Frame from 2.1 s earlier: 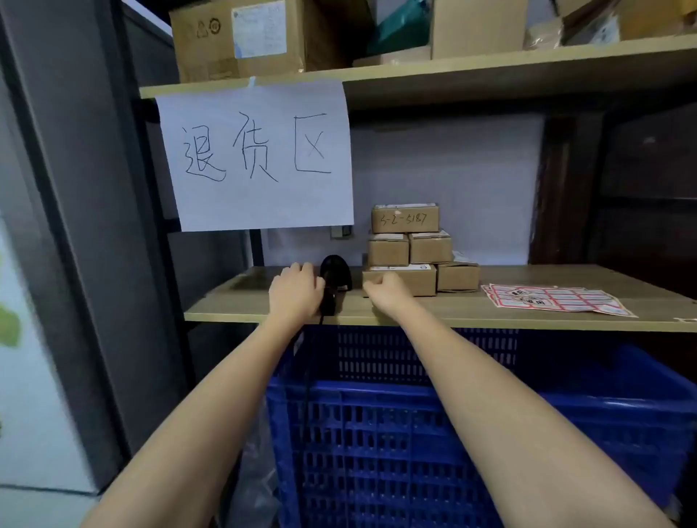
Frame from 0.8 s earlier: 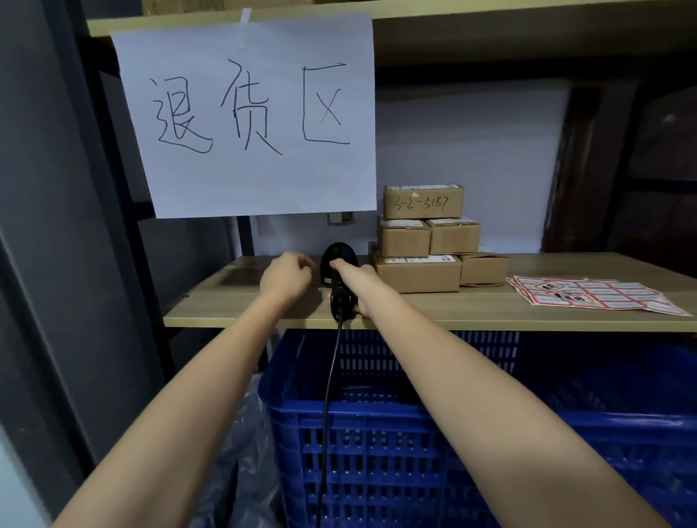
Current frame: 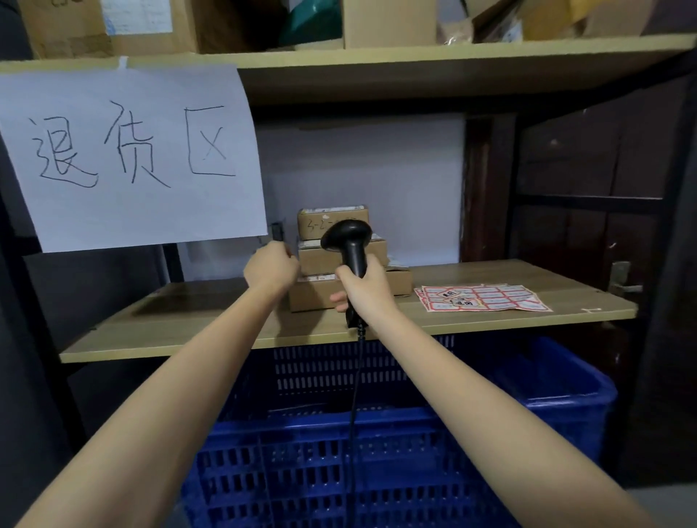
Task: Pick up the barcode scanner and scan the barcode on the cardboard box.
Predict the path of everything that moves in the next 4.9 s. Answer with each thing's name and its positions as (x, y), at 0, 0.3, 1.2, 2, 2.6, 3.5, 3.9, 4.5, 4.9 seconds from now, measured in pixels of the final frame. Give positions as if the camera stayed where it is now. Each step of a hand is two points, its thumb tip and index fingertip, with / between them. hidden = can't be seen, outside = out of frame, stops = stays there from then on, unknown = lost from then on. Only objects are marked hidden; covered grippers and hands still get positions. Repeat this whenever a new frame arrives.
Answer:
black barcode scanner: (352, 259) (407, 259) (399, 240) (395, 235) (443, 246) (452, 294) (415, 278) (403, 280) (402, 282)
small cardboard box with handwritten number: (326, 221) (326, 221) (334, 223) (335, 218) (360, 208) (383, 283) (361, 276) (349, 276) (348, 280)
left hand: (286, 259)/(290, 266) (337, 236)/(330, 230) (330, 211)/(297, 200) (331, 225)/(316, 208) (352, 232)/(318, 182) (391, 319)/(361, 245) (370, 311)/(352, 237) (363, 313)/(351, 238) (361, 312)/(343, 239)
right hand: (337, 267)/(343, 259) (391, 272)/(394, 268) (385, 252)/(384, 247) (380, 248)/(379, 245) (424, 267)/(426, 262) (439, 322)/(444, 317) (422, 306)/(426, 300) (417, 306)/(419, 300) (417, 310)/(426, 305)

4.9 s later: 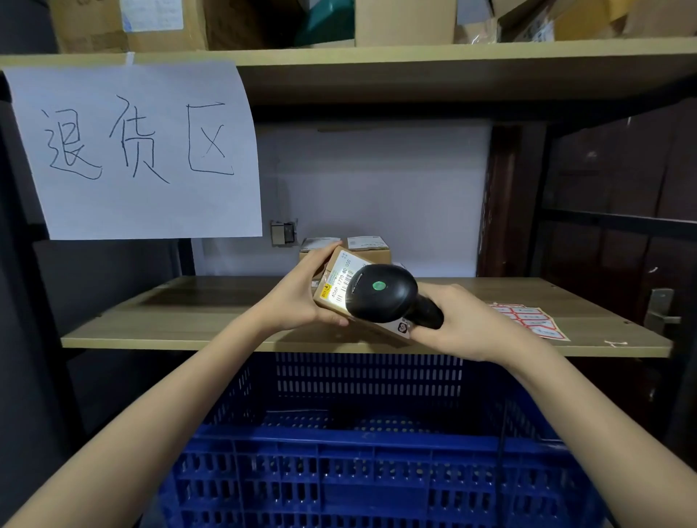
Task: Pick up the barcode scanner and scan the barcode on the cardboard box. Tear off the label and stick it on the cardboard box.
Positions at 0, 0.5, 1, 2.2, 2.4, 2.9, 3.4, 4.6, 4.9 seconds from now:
black barcode scanner: (393, 297) (399, 291) (440, 272) (264, 299) (237, 295) (230, 294) (242, 296) (257, 295) (257, 295)
small cardboard box with handwritten number: (343, 288) (347, 288) (362, 311) (368, 314) (368, 314) (368, 314) (368, 314) (371, 300) (401, 289)
left hand: (352, 324)/(342, 245) (353, 322)/(343, 246) (351, 321)/(323, 286) (265, 327)/(254, 292) (242, 314)/(236, 278) (233, 293)/(238, 296) (244, 289)/(248, 294) (360, 324)/(332, 276) (382, 325)/(348, 255)
right hand: (408, 329)/(417, 324) (410, 323)/(415, 319) (428, 303)/(437, 301) (249, 281)/(257, 296) (229, 276)/(236, 295) (236, 290)/(228, 295) (253, 288)/(248, 292) (396, 320)/(409, 284) (433, 320)/(456, 286)

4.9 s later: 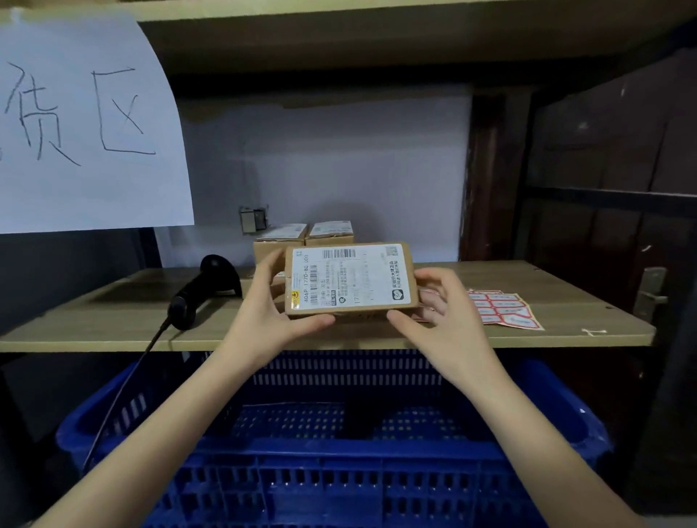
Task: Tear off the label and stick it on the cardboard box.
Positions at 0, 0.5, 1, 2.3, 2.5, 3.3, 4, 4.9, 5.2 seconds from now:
small cardboard box with handwritten number: (350, 280) (357, 281) (351, 303) (366, 309) (366, 309) (366, 309) (366, 309) (355, 310) (342, 319)
red-bordered sticker with black characters: (442, 311) (442, 311) (442, 311) (419, 264) (388, 267) (376, 274) (367, 262) (344, 296) (313, 295)
left hand: (329, 321)/(292, 243) (337, 325)/(312, 243) (336, 323)/(316, 275) (416, 254)/(413, 257) (386, 256)/(368, 246) (372, 264)/(378, 262) (370, 255)/(372, 259) (332, 295)/(340, 297) (304, 292)/(312, 292)
right hand: (384, 314)/(407, 275) (489, 290)/(482, 278) (440, 314)/(451, 314) (428, 267)/(424, 272) (397, 270)/(390, 272) (375, 266)/(365, 268) (461, 298)/(460, 297) (402, 279)/(385, 279) (384, 310)/(371, 298)

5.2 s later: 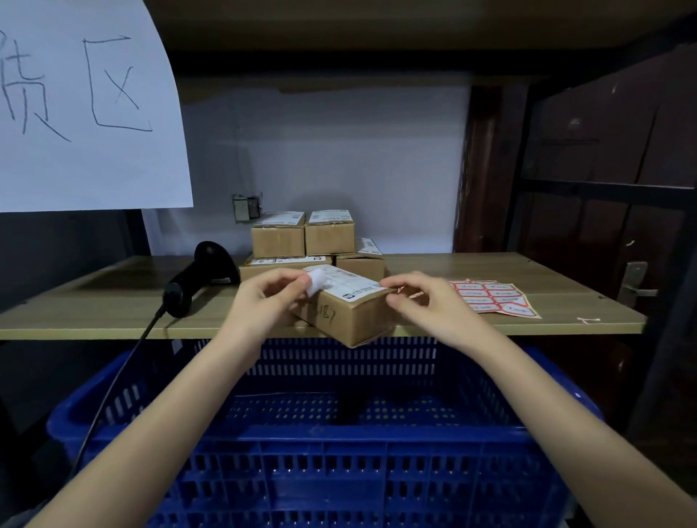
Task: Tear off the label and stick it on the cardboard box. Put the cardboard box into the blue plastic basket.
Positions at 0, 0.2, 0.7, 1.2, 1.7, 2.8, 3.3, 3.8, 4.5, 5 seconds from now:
small cardboard box with handwritten number: (347, 305) (342, 305) (332, 297) (332, 297) (332, 297) (332, 297) (335, 297) (337, 297) (339, 299) (344, 299)
red-bordered sticker with black characters: (315, 282) (304, 280) (324, 299) (349, 323) (335, 321) (336, 312) (339, 312) (340, 313) (341, 312) (349, 317)
left hand: (307, 278)/(316, 278) (297, 278)/(304, 277) (294, 273)/(300, 268) (351, 350)/(339, 313) (314, 314)/(309, 314) (326, 307)/(318, 318) (334, 309)/(325, 279) (329, 307)/(328, 288) (288, 258)/(300, 270) (302, 267)/(330, 288)
right hand: (387, 297)/(374, 285) (368, 309)/(364, 294) (364, 292)/(357, 296) (356, 322)/(348, 323) (340, 326)/(329, 317) (345, 312)/(360, 310) (335, 302)/(348, 289) (341, 314)/(348, 292) (390, 263)/(376, 263) (388, 265)/(369, 277)

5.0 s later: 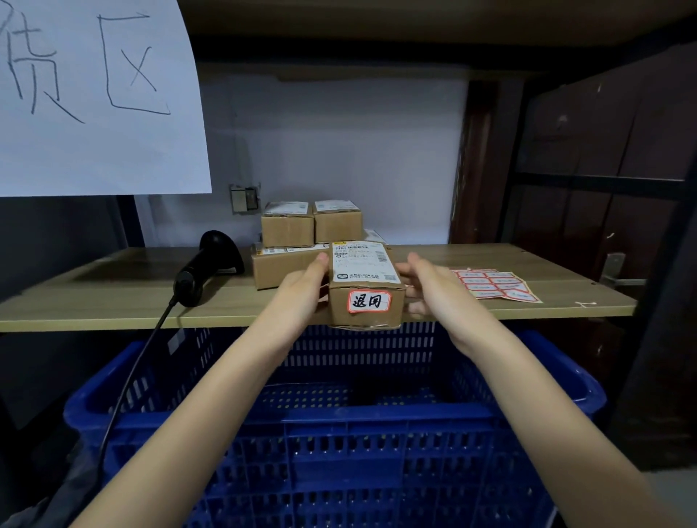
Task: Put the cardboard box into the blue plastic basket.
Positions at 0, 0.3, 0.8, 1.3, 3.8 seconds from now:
small cardboard box with handwritten number: (365, 284) (414, 315) (494, 362) (474, 366) (464, 419)
red-bordered sticker with black characters: (369, 302) (419, 338) (499, 366) (482, 389) hidden
left hand: (324, 253)/(353, 274) (376, 278)/(399, 297) (451, 326)/(477, 352) (450, 374)/(457, 373) (428, 396)/(421, 404)
right hand: (408, 251)/(384, 264) (474, 271)/(434, 288) (532, 308)/(506, 339) (491, 340)/(482, 348) (456, 385)/(463, 393)

